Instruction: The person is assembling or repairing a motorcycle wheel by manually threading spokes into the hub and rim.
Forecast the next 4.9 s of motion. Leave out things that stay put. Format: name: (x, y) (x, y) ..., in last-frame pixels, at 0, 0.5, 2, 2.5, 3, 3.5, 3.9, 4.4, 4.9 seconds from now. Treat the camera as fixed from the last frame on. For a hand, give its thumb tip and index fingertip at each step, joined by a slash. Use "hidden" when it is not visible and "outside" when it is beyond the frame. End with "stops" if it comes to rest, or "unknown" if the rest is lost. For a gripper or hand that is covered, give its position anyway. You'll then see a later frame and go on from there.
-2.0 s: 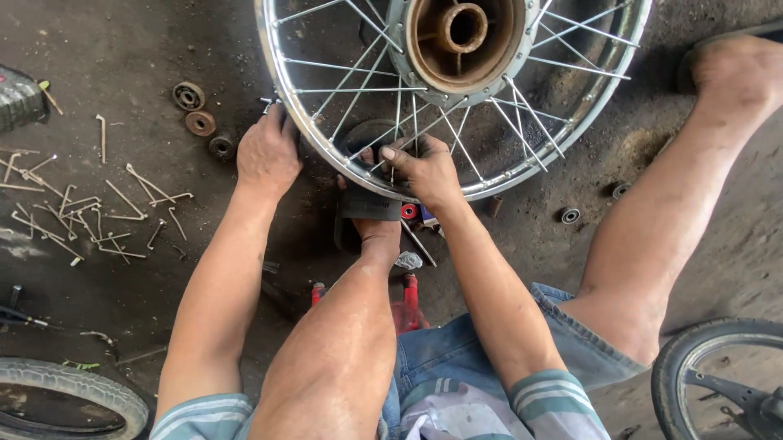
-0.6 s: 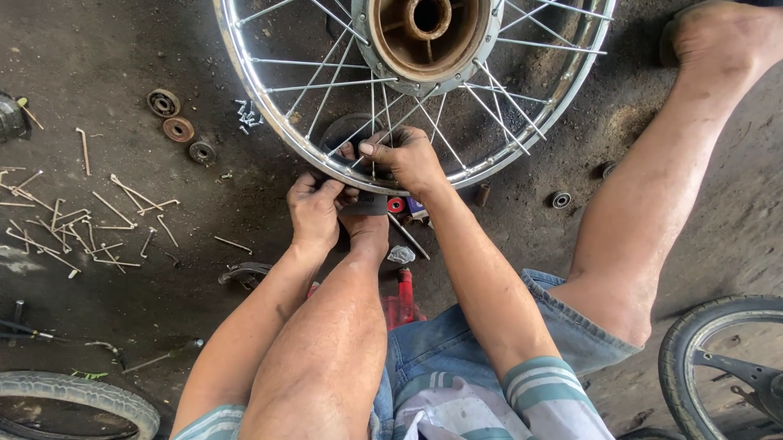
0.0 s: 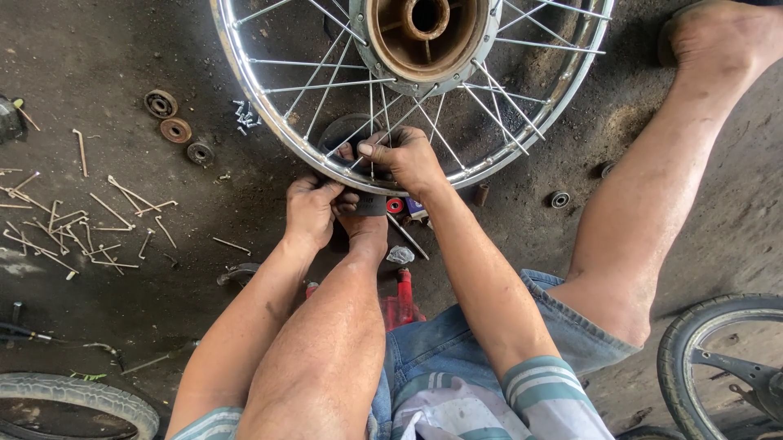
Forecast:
chrome spoked motorcycle wheel with rusty hub: (423, 27) (425, 27) (423, 29) (425, 24) (428, 21) (434, 2) stops
left hand: (344, 178)/(340, 181) (346, 180)/(346, 186) (349, 171)/(345, 160) (351, 161)/(351, 144) (357, 165)/(358, 143) (355, 156)/(375, 120) (357, 160)/(372, 122) (352, 158)/(365, 134) (355, 160)/(362, 141)
right hand: (362, 148)/(371, 145) (362, 149)/(371, 146) (359, 150)/(369, 144) (386, 161)/(391, 131) (382, 155)/(387, 145) (386, 155)/(388, 143) stops

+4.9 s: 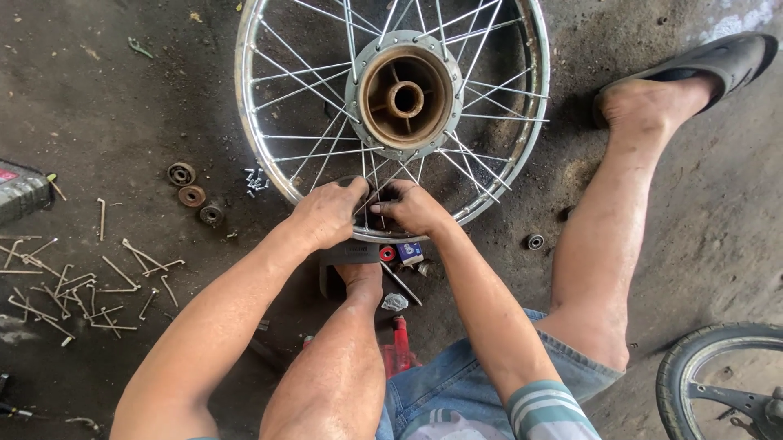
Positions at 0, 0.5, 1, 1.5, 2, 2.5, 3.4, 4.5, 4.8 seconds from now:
chrome spoked motorcycle wheel with rusty hub: (403, 98) (398, 96) (400, 97) (418, 111) stops
left hand: (347, 219)/(352, 203) (346, 218)/(350, 200) (351, 219)/(328, 211) (301, 202)/(281, 194) (260, 202)/(250, 198) (328, 238)/(327, 236) (347, 237)/(346, 237) (335, 241)/(324, 232) (335, 241)/(324, 231)
right hand: (376, 209)/(374, 203) (372, 212)/(373, 206) (374, 205)/(371, 202) (353, 199)/(354, 201) (349, 191)/(349, 192) (348, 190)/(346, 191) (348, 191)/(346, 192) (337, 216)/(348, 193) (339, 218)/(347, 193)

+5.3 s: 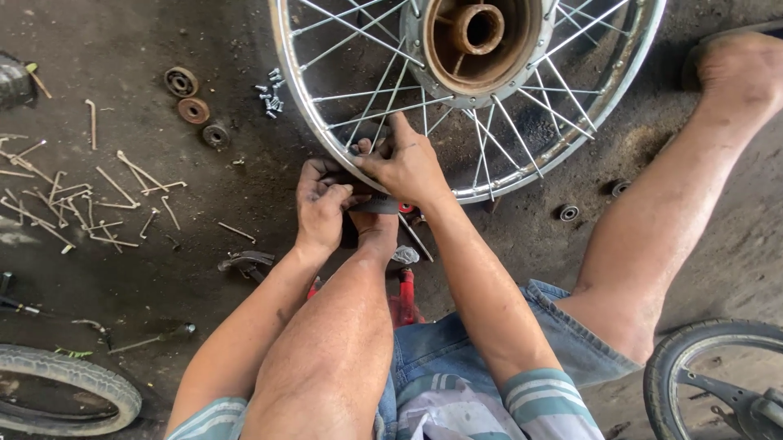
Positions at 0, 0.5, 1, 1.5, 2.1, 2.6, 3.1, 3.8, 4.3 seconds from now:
chrome spoked motorcycle wheel with rusty hub: (477, 32) (476, 31) (476, 30) (472, 37) (477, 30) (475, 22) (472, 17) (475, 26) (481, 33)
left hand: (351, 185)/(342, 170) (345, 187)/(338, 169) (343, 188)/(336, 170) (347, 189)/(341, 174) (288, 139)/(279, 133) (446, 111)/(445, 110) (447, 108)/(446, 129) (452, 120)/(454, 134) (432, 130)/(436, 135)
right hand: (360, 153)/(374, 128) (360, 156)/(372, 128) (361, 158)/(372, 120) (361, 166)/(373, 130) (363, 167)/(373, 109) (469, 151)/(487, 147) (503, 137)/(529, 126) (535, 110)/(545, 110) (443, 138)/(455, 132)

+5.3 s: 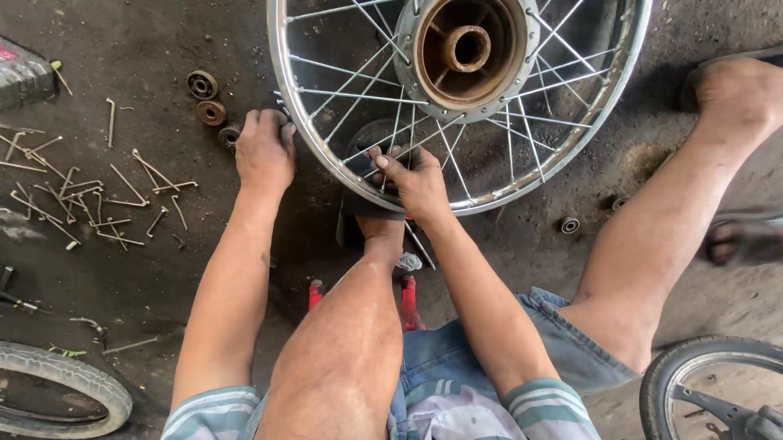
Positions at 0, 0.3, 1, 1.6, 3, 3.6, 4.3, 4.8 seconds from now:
left hand: (290, 127)/(284, 125) (325, 176)/(325, 172) (360, 189)/(353, 187) (358, 189)/(364, 193) (353, 191)/(360, 198) (350, 191)/(359, 200) (299, 122)/(292, 123) (293, 130)/(295, 131)
right hand: (375, 156)/(382, 157) (375, 155)/(384, 156) (378, 156)/(387, 158) (384, 156)/(401, 148) (366, 161)/(367, 163) (363, 171)/(370, 170) (360, 177)/(368, 168) (441, 154)/(466, 140)

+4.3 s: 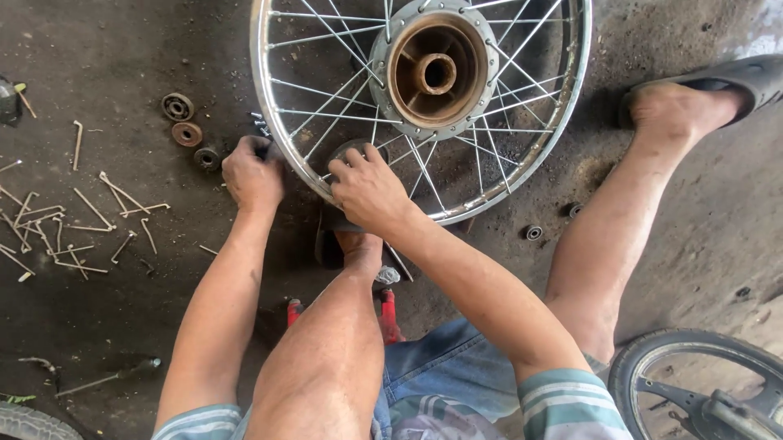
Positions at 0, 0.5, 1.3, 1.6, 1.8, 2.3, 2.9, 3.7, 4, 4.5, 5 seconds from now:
left hand: (275, 146)/(267, 147) (269, 153)/(271, 155) (339, 202)/(340, 207) (302, 160)/(305, 166) (287, 187)/(293, 188) (331, 205)/(333, 203) (336, 209)/(336, 212) (330, 207)/(334, 211) (331, 206)/(332, 210) (341, 185)/(347, 180) (347, 183)/(348, 180)
right hand: (337, 195)/(344, 187) (412, 171)/(434, 158) (368, 195)/(373, 167) (347, 175)/(352, 163) (345, 167)/(349, 159) (343, 168)/(352, 162) (340, 170)/(347, 167) (332, 195)/(347, 164) (334, 194)/(348, 159) (394, 201)/(393, 186) (417, 207)/(418, 201)

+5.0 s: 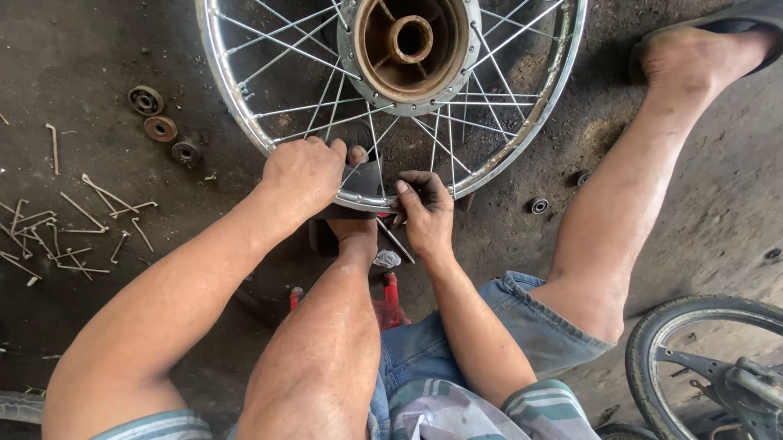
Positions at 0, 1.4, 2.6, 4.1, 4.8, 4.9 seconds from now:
left hand: (325, 163)/(326, 159) (327, 162)/(324, 161) (271, 167)/(308, 186) (367, 131)/(364, 120) (387, 120)/(385, 132) (387, 122)/(385, 133)
right hand: (403, 183)/(404, 176) (361, 160)/(360, 153) (305, 173)/(327, 134) (395, 121)/(396, 110) (478, 116)/(486, 97) (482, 97)/(491, 83)

